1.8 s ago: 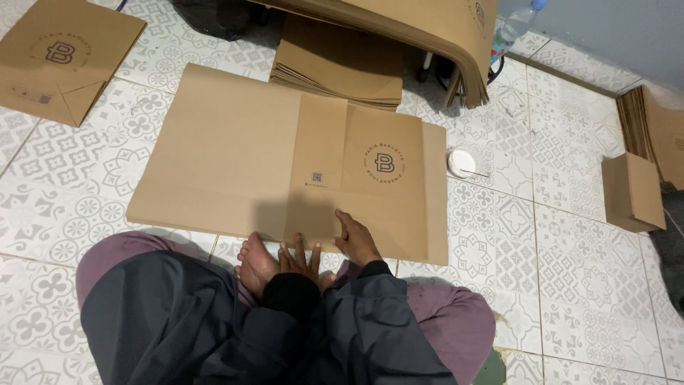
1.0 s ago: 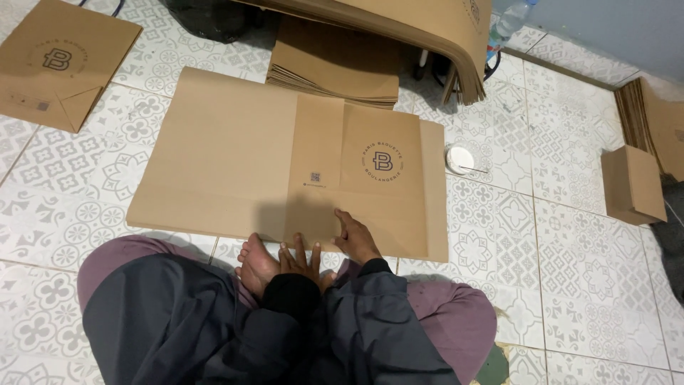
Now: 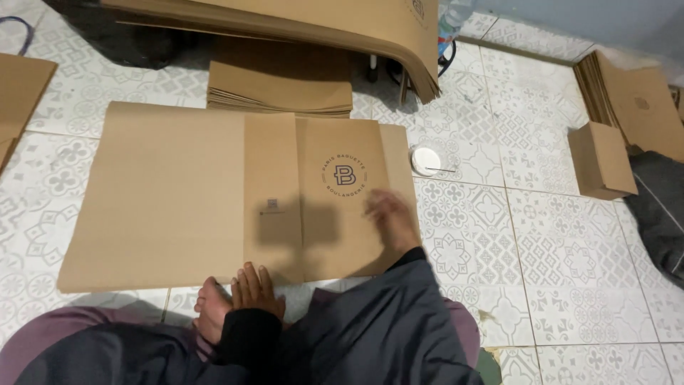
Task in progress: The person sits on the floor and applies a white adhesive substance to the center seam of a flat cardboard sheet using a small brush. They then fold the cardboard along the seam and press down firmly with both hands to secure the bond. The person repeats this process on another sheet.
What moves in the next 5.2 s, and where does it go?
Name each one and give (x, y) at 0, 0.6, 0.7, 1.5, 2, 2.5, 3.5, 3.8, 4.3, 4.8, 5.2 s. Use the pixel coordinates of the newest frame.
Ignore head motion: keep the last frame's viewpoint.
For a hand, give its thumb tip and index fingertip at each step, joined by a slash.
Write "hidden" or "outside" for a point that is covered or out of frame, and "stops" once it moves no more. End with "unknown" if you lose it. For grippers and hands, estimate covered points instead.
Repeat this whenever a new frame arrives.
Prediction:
brown paper bag sheet with printed logo: (315, 198) (316, 202) (319, 200) (316, 203) (316, 203) (307, 195) (300, 180) (307, 183) (295, 178) stops
small thin glue brush: (440, 169) (435, 175) (438, 175) (431, 177) (445, 172) (366, 144) (303, 120) (301, 118) (300, 129) (304, 118) (304, 127)
left hand: (283, 298)/(263, 265) (237, 284)/(243, 285) (240, 283)/(259, 267) (241, 269)/(220, 242) (340, 278)/(352, 267) (367, 230)/(368, 233) (305, 233)/(307, 220) (213, 289)/(230, 307) (296, 226)/(300, 223) stops
right hand: (378, 207)/(379, 194) (446, 179)/(442, 179) (448, 178)/(443, 179) (445, 178)/(438, 180) (447, 180)/(447, 183) (373, 152)/(368, 158) (316, 118)/(313, 119) (314, 118)/(310, 121) (312, 126)/(309, 129) (318, 120)/(315, 120) (319, 126)/(314, 126)

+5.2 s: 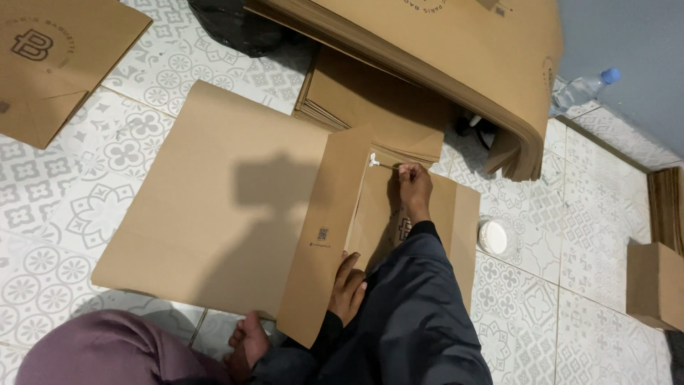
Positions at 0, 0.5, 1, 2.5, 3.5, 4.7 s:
brown paper bag sheet with printed logo: (373, 228) (373, 238) (375, 239) (374, 231) (378, 239) (367, 248)
small thin glue brush: (388, 166) (380, 199) (386, 174) (392, 154) (376, 218) (368, 231)
left hand: (364, 283)/(365, 276) (363, 288)/(364, 285) (365, 287)/(366, 282) (249, 312)/(255, 333) (368, 286)/(366, 278) (342, 306)/(341, 274)
right hand: (405, 171)/(400, 169) (397, 201)/(394, 202) (405, 178)/(399, 179) (410, 161)/(407, 160) (395, 223)/(392, 220) (375, 244)/(375, 242)

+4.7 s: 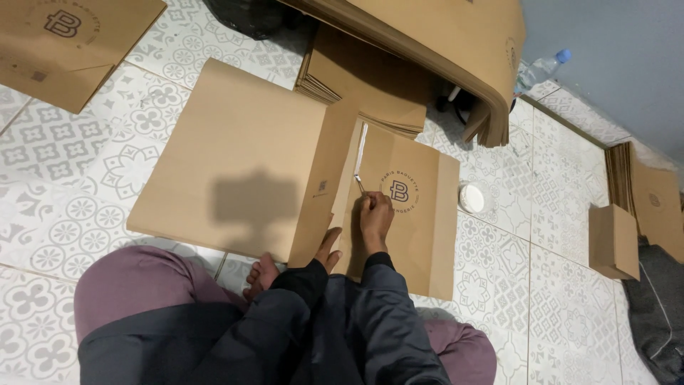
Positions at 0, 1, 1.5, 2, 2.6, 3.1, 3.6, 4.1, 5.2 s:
brown paper bag sheet with printed logo: (361, 201) (365, 195) (366, 194) (365, 194) (364, 193) (363, 192) (366, 193) (372, 198) (376, 198)
small thin glue brush: (361, 187) (355, 200) (354, 211) (356, 217) (355, 199) (351, 224) (365, 227) (472, 210) (480, 210)
right hand: (368, 199)/(368, 196) (358, 215)/(357, 220) (354, 229)/(355, 233) (359, 234)/(362, 232) (358, 216)/(359, 213) (351, 246)/(354, 240) (376, 243)/(374, 239) (484, 222)/(484, 223) (484, 222)/(484, 225)

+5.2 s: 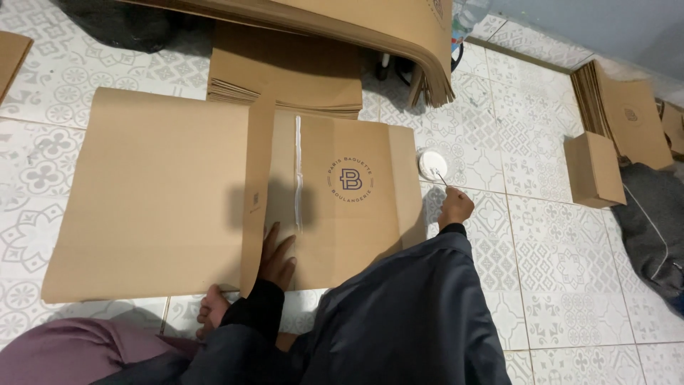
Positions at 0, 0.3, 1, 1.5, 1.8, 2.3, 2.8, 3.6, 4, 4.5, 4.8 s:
small thin glue brush: (441, 180) (438, 176) (403, 190) (305, 231) (304, 236) (303, 248) (301, 242) (303, 251) (299, 267) (297, 262) (293, 258)
left hand: (293, 256)/(295, 238) (294, 257)/(296, 238) (294, 259)/(294, 234) (290, 260)/(286, 235) (290, 260)/(285, 233) (287, 259)/(285, 232) (299, 251)/(297, 229) (292, 249)/(291, 227) (290, 253)/(290, 227) (288, 253)/(288, 228) (286, 253)/(284, 229)
right hand: (448, 192)/(449, 194) (446, 184)/(446, 183) (412, 200)/(408, 202) (326, 231)/(323, 228) (325, 235)/(321, 233) (326, 245)/(322, 243) (324, 237)/(319, 236) (326, 250)/(322, 248) (318, 269)/(316, 267) (320, 265)/(317, 263) (317, 256)/(312, 257)

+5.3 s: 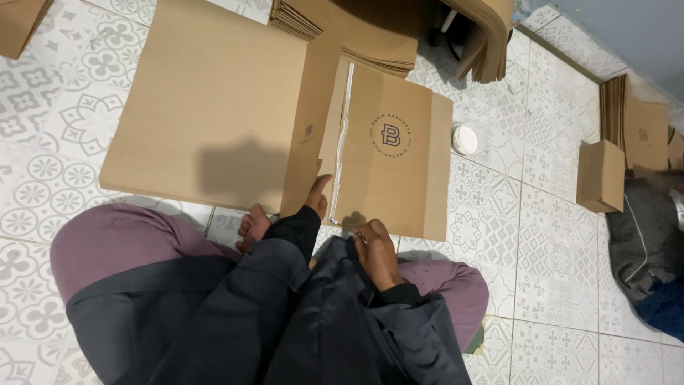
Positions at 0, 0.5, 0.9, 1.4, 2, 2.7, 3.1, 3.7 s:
brown paper bag sheet with printed logo: (356, 142) (356, 141) (356, 142) (356, 143) (356, 143) (370, 151) stops
small thin glue brush: (344, 227) (345, 214) (344, 227) (348, 198) (346, 221) (483, 152) (478, 157) (478, 157)
left hand: (325, 193)/(331, 168) (324, 190)/(331, 166) (327, 193)/(331, 168) (327, 195)/(331, 169) (329, 192)/(331, 167) (277, 152)/(275, 137) (288, 158)/(287, 144) (315, 190)/(308, 162)
right hand: (356, 235)/(355, 232) (360, 223)/(358, 221) (360, 233)/(358, 231) (365, 201)/(363, 201) (364, 224)/(362, 224) (483, 161)/(485, 161) (476, 187)/(475, 188) (332, 211)/(336, 192)

